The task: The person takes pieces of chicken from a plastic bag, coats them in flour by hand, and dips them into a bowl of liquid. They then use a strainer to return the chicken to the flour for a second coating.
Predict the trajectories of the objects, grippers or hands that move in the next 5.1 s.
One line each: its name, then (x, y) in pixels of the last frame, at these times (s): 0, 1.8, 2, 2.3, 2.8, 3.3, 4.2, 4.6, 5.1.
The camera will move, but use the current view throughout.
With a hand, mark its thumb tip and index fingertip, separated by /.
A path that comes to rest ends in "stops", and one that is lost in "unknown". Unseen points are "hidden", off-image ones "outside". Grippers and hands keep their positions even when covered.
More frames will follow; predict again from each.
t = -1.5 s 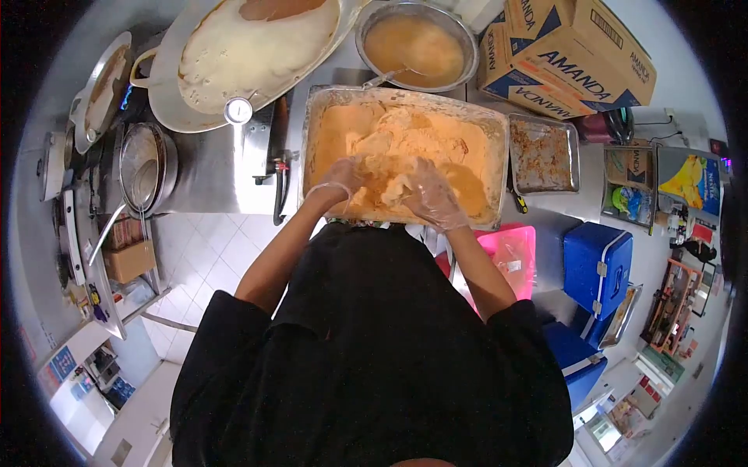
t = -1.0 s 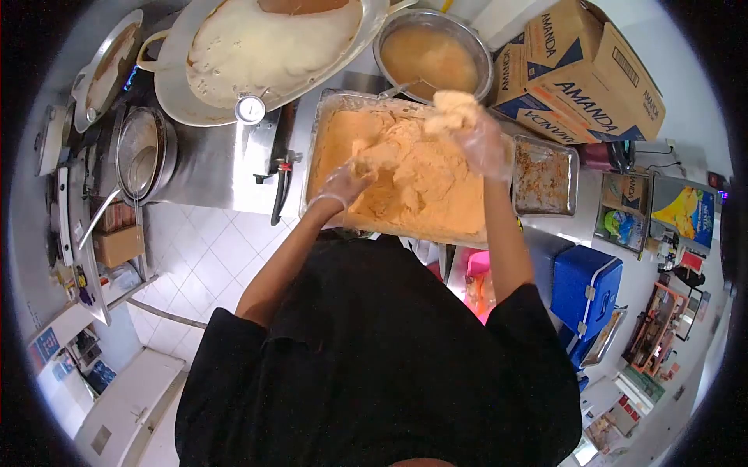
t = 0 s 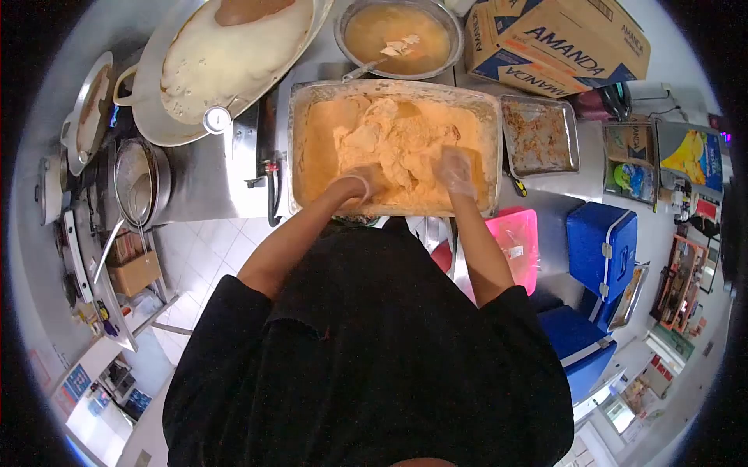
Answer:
floured chicken piece: hidden (386, 34) (405, 46) (405, 46) (405, 46) (405, 46) hidden hidden hidden
floured chicken piece: hidden hidden hidden hidden hidden hidden (406, 43) (390, 42) (390, 42)
left hand: (385, 184)/(376, 179) (342, 172)/(337, 159) (343, 151)/(333, 139) (363, 149)/(355, 141) (350, 152)/(346, 144) (371, 166)/(366, 147) (342, 171)/(336, 153) (347, 136)/(332, 127) (368, 152)/(361, 140)
right hand: (435, 157)/(439, 155) (397, 43)/(403, 41) (414, 148)/(419, 146) (371, 172)/(379, 171) (387, 169)/(389, 162) (400, 163)/(403, 160) (422, 50)/(426, 49) (429, 133)/(440, 134) (395, 162)/(398, 153)

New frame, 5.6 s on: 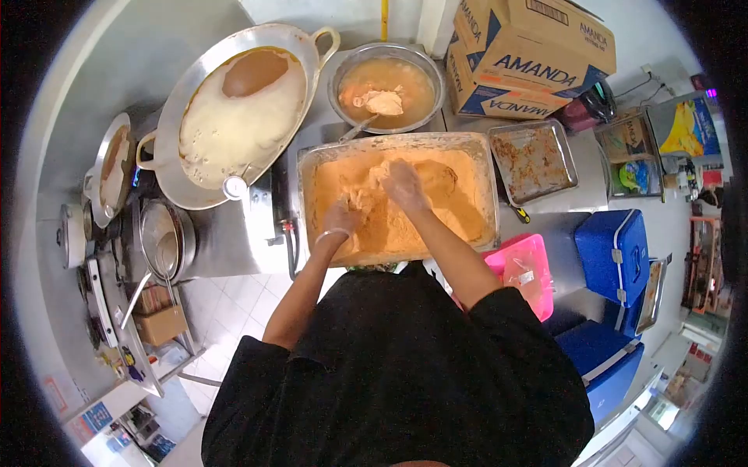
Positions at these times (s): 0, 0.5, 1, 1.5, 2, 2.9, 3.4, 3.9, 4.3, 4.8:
long-handled metal mesh strainer: (363, 124) (363, 124) (363, 124) (363, 124) (363, 124) (363, 124) (363, 124) (361, 107) (382, 108) (391, 114)
floured chicken piece: (380, 176) (405, 211) (444, 201) (381, 89) (362, 96) (384, 103) (384, 103) (384, 103) (384, 103) hidden
left hand: (361, 206)/(352, 196) (375, 202)/(379, 189) (352, 226)/(345, 208) (336, 226)/(334, 218) (338, 223)/(335, 215) (400, 170)/(413, 176) (402, 186)/(406, 186) (346, 235)/(335, 218) (348, 236)/(336, 223) (349, 237)/(338, 224)
right hand: (388, 173)/(394, 166) (386, 213)/(392, 203) (413, 202)/(414, 187) (406, 103)/(407, 87) (385, 69)/(387, 65) (413, 175)/(401, 179) (404, 166)/(402, 166) (358, 101)/(348, 101) (385, 106)/(381, 108) (392, 107)/(386, 112)

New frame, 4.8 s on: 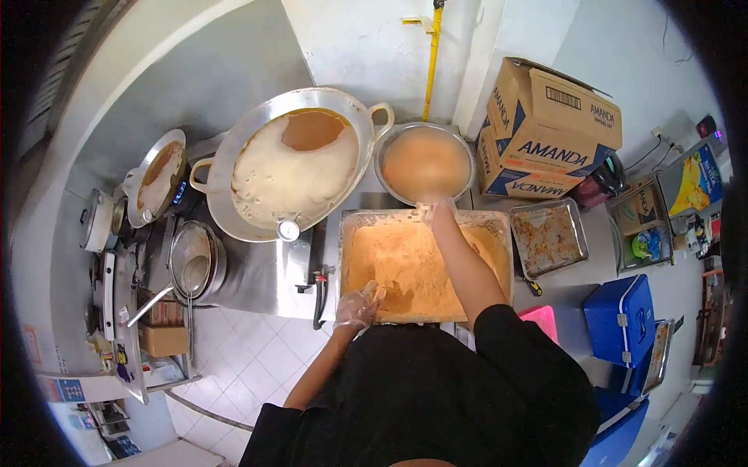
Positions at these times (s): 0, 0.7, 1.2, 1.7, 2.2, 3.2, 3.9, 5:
long-handled metal mesh strainer: (428, 189) (428, 185) (430, 174) (425, 176) (433, 162) (425, 179) (438, 181) (429, 236)
right hand: (430, 183)/(425, 187) (432, 185)/(429, 185) (430, 193)/(425, 197) (424, 184)/(420, 189) (442, 205)/(436, 215) (439, 215)/(434, 225) (446, 215)/(440, 224) (459, 308)/(465, 301)

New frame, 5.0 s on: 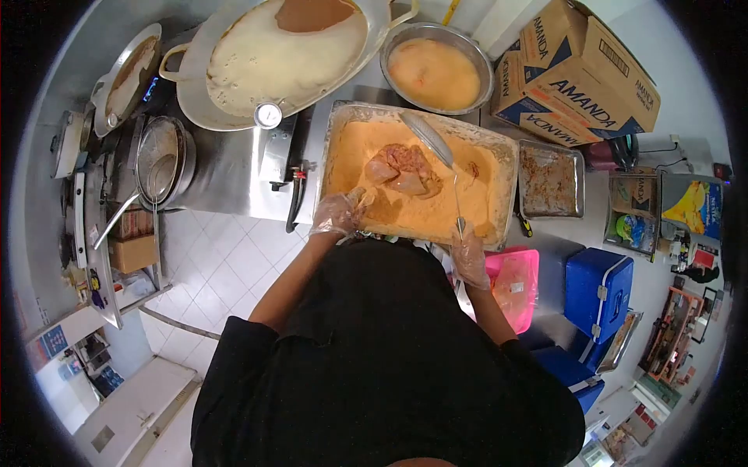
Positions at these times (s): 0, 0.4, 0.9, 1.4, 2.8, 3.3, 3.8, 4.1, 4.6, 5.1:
long-handled metal mesh strainer: (432, 145) (459, 87) (470, 80) (418, 67) (449, 65) (448, 69) (463, 52) (450, 82) (460, 68) (480, 40)
right hand: (453, 231)/(459, 224) (476, 179)/(486, 173) (469, 110)/(471, 122) (430, 89)/(428, 95) (450, 105)/(446, 113) (449, 111)/(440, 116) (462, 118)/(456, 126) (456, 120)/(450, 129) (469, 113)/(460, 122) (489, 104)/(478, 115)

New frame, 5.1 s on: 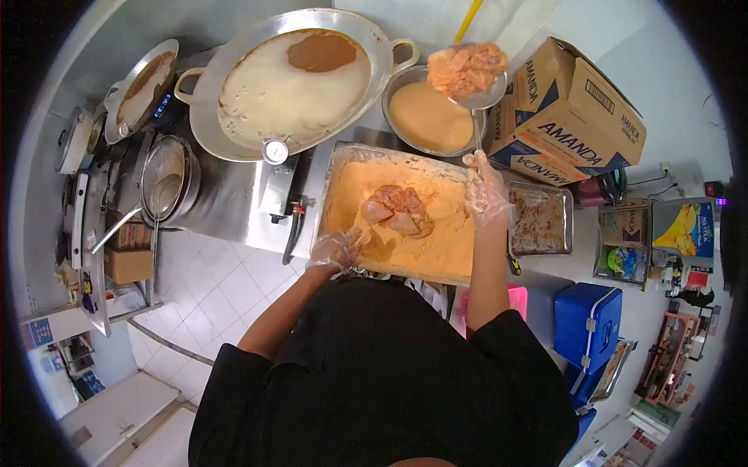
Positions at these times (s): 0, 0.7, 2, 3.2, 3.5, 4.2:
long-handled metal mesh strainer: (473, 89) (472, 104) (432, 161) (420, 113) (423, 100) (442, 117)
right hand: (479, 150)/(469, 161) (477, 159)/(468, 165) (455, 249)/(461, 245) (434, 137)/(431, 140) (446, 141)/(440, 148) (448, 164)/(442, 169)

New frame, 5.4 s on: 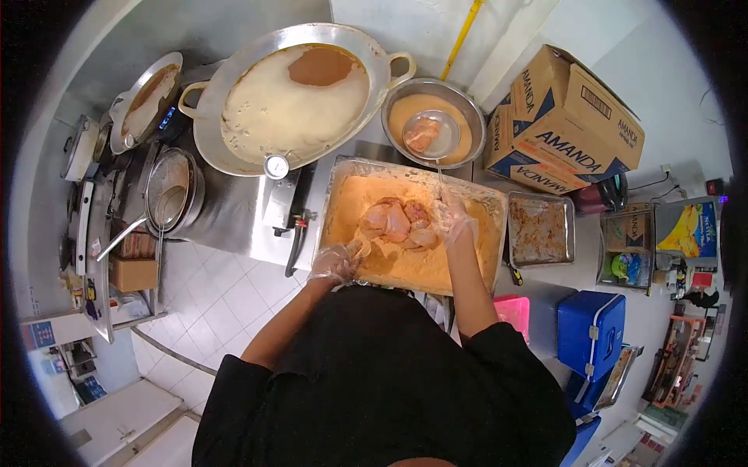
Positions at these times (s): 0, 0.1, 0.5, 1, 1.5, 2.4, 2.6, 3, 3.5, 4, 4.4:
long-handled metal mesh strainer: (432, 140) (433, 137) (443, 131) (445, 140) (428, 189) (465, 130) (445, 131) (409, 125) (454, 110) (426, 134) (414, 121)
right hand: (443, 182)/(436, 191) (443, 185)/(436, 196) (450, 188)/(445, 196) (448, 197)/(443, 208) (444, 272)/(446, 271) (468, 156)/(470, 166) (451, 162)/(452, 174) (430, 153)/(428, 159) (472, 149)/(476, 161) (443, 163)/(444, 174) (437, 150)/(434, 158)

